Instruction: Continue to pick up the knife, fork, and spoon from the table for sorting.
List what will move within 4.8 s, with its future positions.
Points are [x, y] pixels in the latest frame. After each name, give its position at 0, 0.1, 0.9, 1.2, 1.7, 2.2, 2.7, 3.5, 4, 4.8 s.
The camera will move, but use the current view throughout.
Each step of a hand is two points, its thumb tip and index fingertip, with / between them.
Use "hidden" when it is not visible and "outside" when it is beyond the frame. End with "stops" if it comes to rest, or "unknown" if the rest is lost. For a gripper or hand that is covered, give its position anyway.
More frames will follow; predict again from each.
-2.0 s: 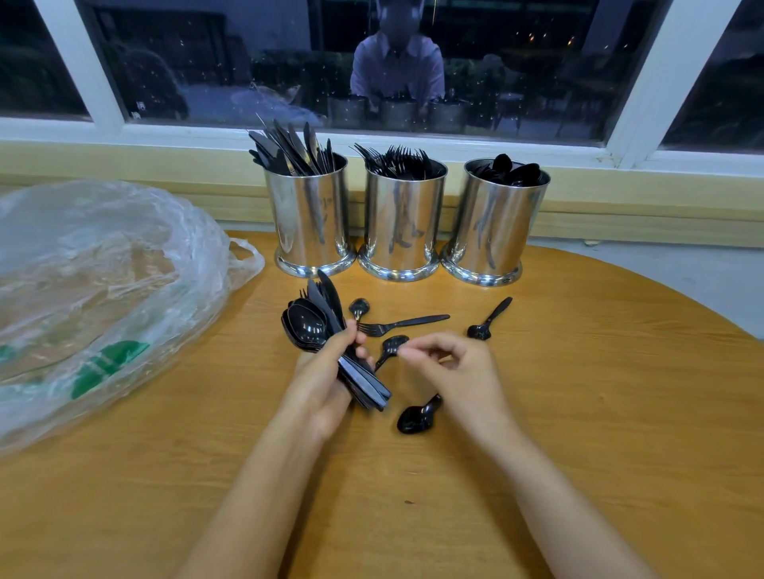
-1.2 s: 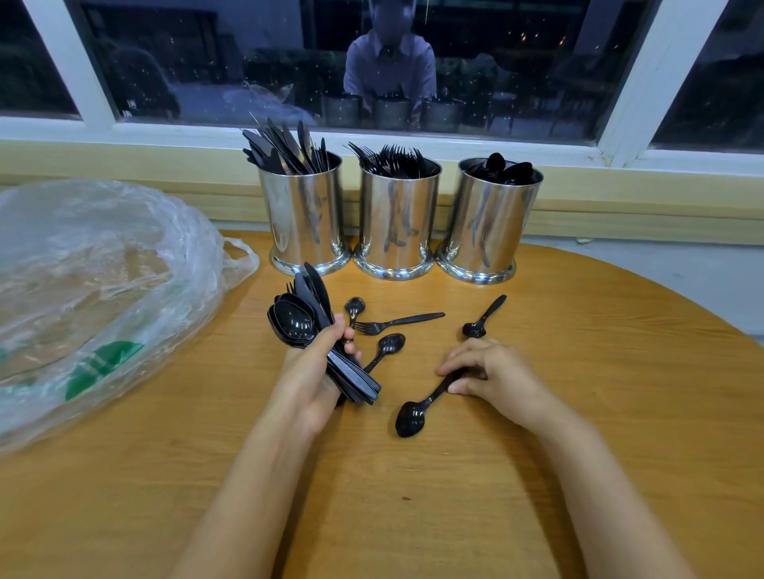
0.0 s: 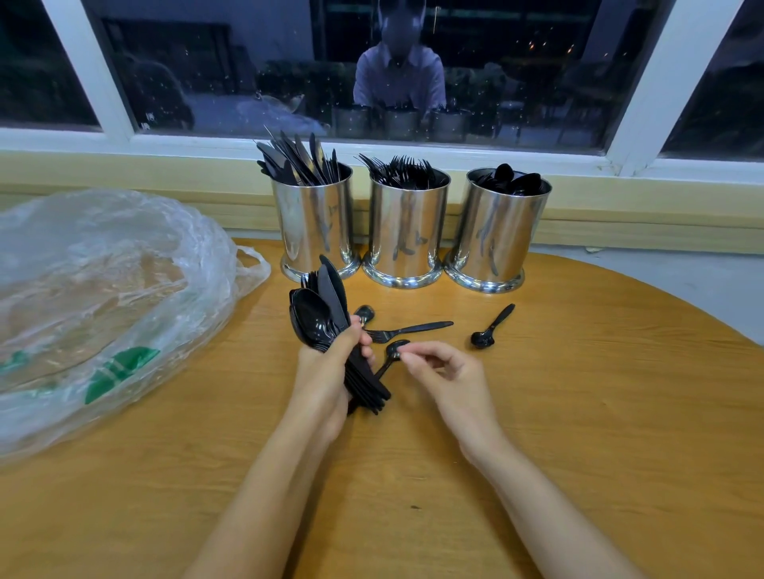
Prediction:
bundle of black plastic cutlery: [338, 338] [323, 326] [294, 346] [300, 353] [310, 355] [287, 345] stops
black plastic spoon: [383, 369] [383, 369] [400, 370] [408, 360] [333, 354] hidden hidden hidden hidden hidden
black plastic spoon: [364, 320] [364, 320] [364, 320] [364, 320] [364, 320] [364, 320] [339, 341] [347, 366] [361, 335] hidden
left hand: [365, 323]/[367, 319] [348, 313]/[350, 311] [321, 334]/[323, 341] [326, 333]/[327, 335] [333, 329]/[342, 349] [313, 321]/[314, 331] [307, 322]/[306, 329] [306, 325]/[303, 329] [308, 325]/[307, 332] [307, 325]/[310, 321]
right hand: [403, 358]/[397, 349] [419, 353]/[412, 346] [414, 379]/[411, 367] [431, 377]/[417, 360] [357, 374]/[361, 375] [385, 366]/[379, 362] [347, 364]/[350, 352] [370, 380]/[361, 361] [396, 367]/[380, 348] [381, 358]/[376, 344]

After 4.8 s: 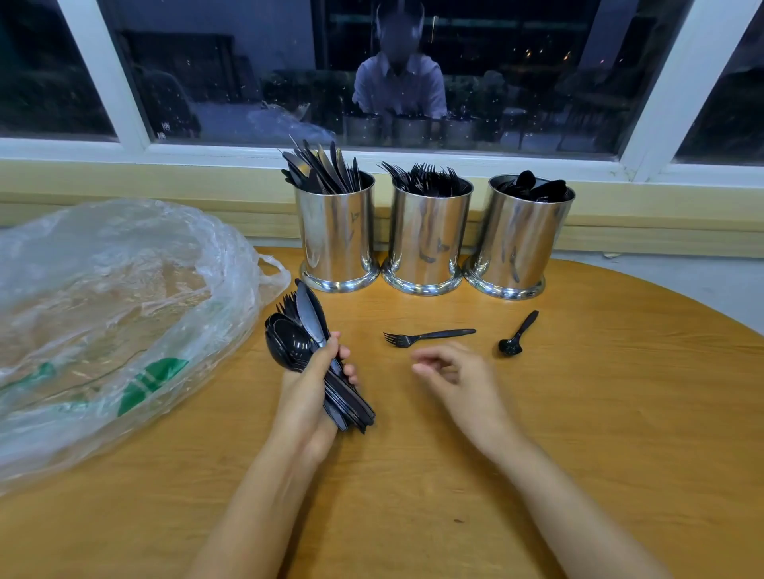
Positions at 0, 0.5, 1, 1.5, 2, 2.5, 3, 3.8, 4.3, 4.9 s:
bundle of black plastic cutlery: [319, 358] [322, 357] [325, 360] [334, 368] [327, 363] [326, 363] [330, 364] [321, 363] [352, 348] [326, 327]
black plastic fork: [430, 335] [429, 336] [435, 303] [356, 332] hidden hidden hidden hidden hidden hidden
black plastic spoon: [518, 334] [518, 334] [518, 334] [518, 334] [518, 334] [520, 335] [465, 318] hidden hidden hidden
bunch of black plastic knives: hidden hidden hidden hidden hidden hidden hidden hidden [386, 300] [401, 280]
left hand: [340, 334]/[342, 330] [346, 332]/[346, 328] [350, 334]/[350, 332] [351, 333]/[362, 343] [351, 344]/[354, 335] [352, 345]/[354, 335] [355, 347]/[358, 337] [351, 346]/[359, 353] [387, 333]/[389, 333] [358, 299]/[360, 301]
right hand: [414, 367]/[408, 353] [471, 344]/[443, 312] [436, 331]/[442, 340] [390, 362]/[384, 353] [377, 379]/[369, 370] [539, 329]/[519, 314] [471, 323]/[469, 331] [362, 377]/[355, 373] [356, 266]/[371, 283] [332, 249]/[353, 260]

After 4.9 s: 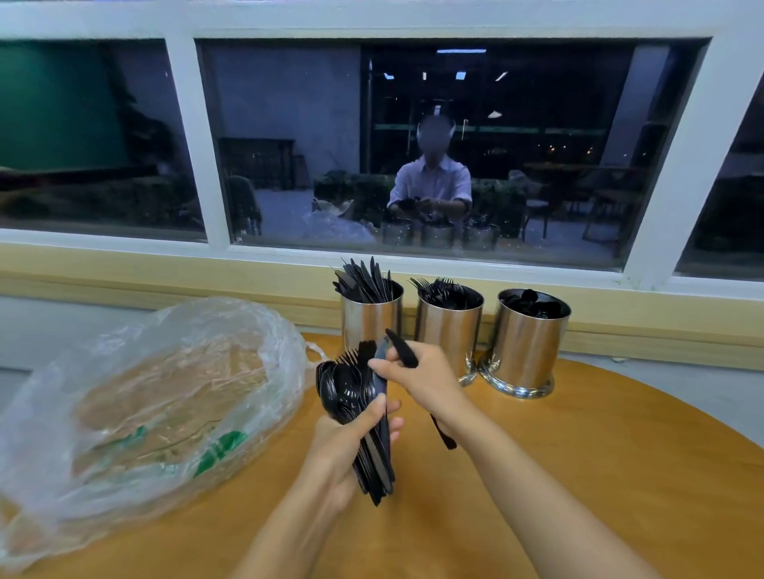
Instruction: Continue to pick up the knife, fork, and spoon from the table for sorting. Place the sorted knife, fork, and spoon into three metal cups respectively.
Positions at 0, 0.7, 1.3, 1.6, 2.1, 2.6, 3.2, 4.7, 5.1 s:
bundle of black plastic cutlery: [361, 420] [319, 372] [320, 349] [322, 348] [316, 347] [342, 358] [379, 393] [389, 356] [390, 359]
bunch of black plastic knives: [418, 388] [407, 310] [371, 271] [355, 278] [359, 277] hidden hidden hidden hidden
bunch of black plastic forks: hidden hidden hidden hidden hidden [356, 334] [461, 340] [478, 259] [447, 290]
left hand: [386, 400]/[387, 400] [338, 358]/[344, 361] [337, 334]/[345, 340] [340, 333]/[348, 337] [333, 334]/[341, 338] [364, 343]/[371, 344] [408, 369]/[413, 372] [412, 338]/[416, 338] [414, 341]/[417, 341]
right hand: [370, 361]/[384, 371] [412, 276]/[402, 279] [362, 264]/[363, 265] [339, 268]/[348, 245] [344, 283]/[349, 272] [359, 297]/[356, 315] [434, 296]/[437, 311] [485, 237]/[479, 240] [438, 286]/[446, 281]

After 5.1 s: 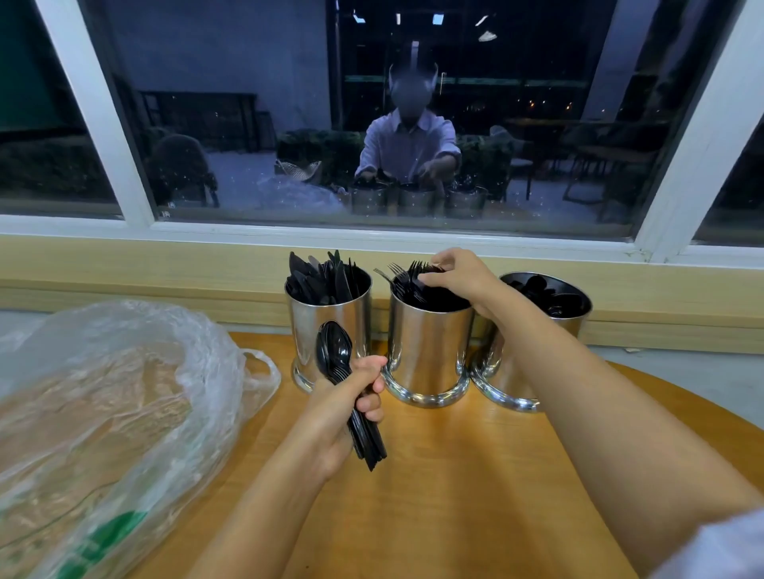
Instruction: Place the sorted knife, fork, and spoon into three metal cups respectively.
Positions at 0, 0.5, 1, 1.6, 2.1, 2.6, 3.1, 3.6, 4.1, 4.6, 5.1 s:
bundle of black plastic cutlery: [351, 393] [353, 405] [367, 494] [383, 515] [389, 540] [400, 478] [477, 343] [601, 250] hidden hidden hidden
clear plastic bag with green print: [113, 436] [113, 436] [113, 436] [113, 436] [113, 436] [113, 436] [100, 438] [212, 478] [281, 465] [280, 500] [315, 472]
left hand: [384, 364]/[389, 363] [393, 373]/[397, 374] [431, 468]/[440, 475] [384, 449]/[430, 470] [445, 520]/[438, 537] [454, 498]/[446, 495] [252, 424]/[204, 380] [406, 465]/[390, 423] [500, 485]/[489, 445] [505, 522]/[486, 458] outside/[108, 514]
right hand: [418, 275]/[428, 267] [413, 289]/[404, 283] [367, 401]/[366, 422] [409, 422]/[384, 419] [385, 454]/[365, 418] [390, 422]/[387, 410] [489, 303]/[493, 307] [621, 211]/[632, 212] [509, 285]/[540, 280] [487, 384]/[495, 356] [464, 503]/[508, 451]

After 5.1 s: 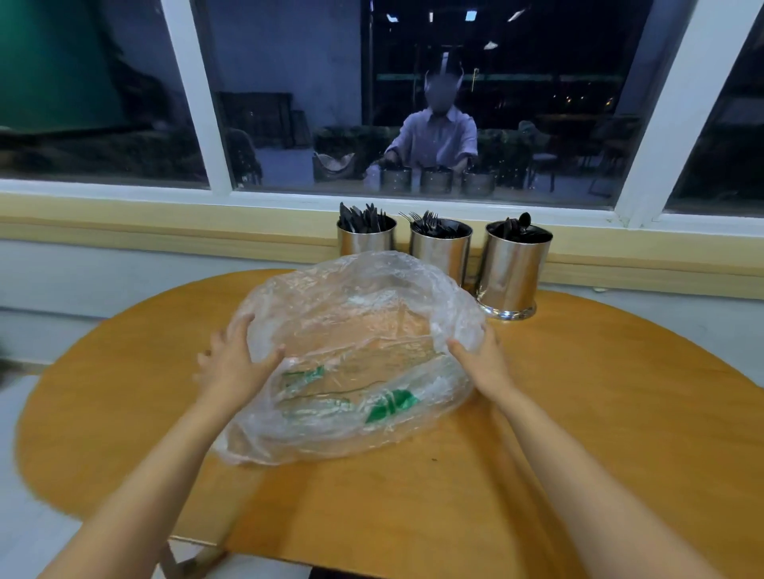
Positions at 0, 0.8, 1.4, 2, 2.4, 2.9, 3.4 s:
clear plastic bag with green print: [352, 356] [357, 387] [368, 367] [385, 358] [413, 385] [473, 385] outside
left hand: [284, 345]/[252, 317] [328, 372]/[326, 329] [363, 366]/[372, 339] [385, 378]/[383, 354] [402, 389]/[411, 383] [440, 343]/[440, 341] outside
right hand: [447, 337]/[480, 320] [386, 495]/[376, 378] [408, 377]/[401, 354] [398, 383]/[394, 353] [396, 396]/[408, 333] [458, 371]/[460, 337] outside

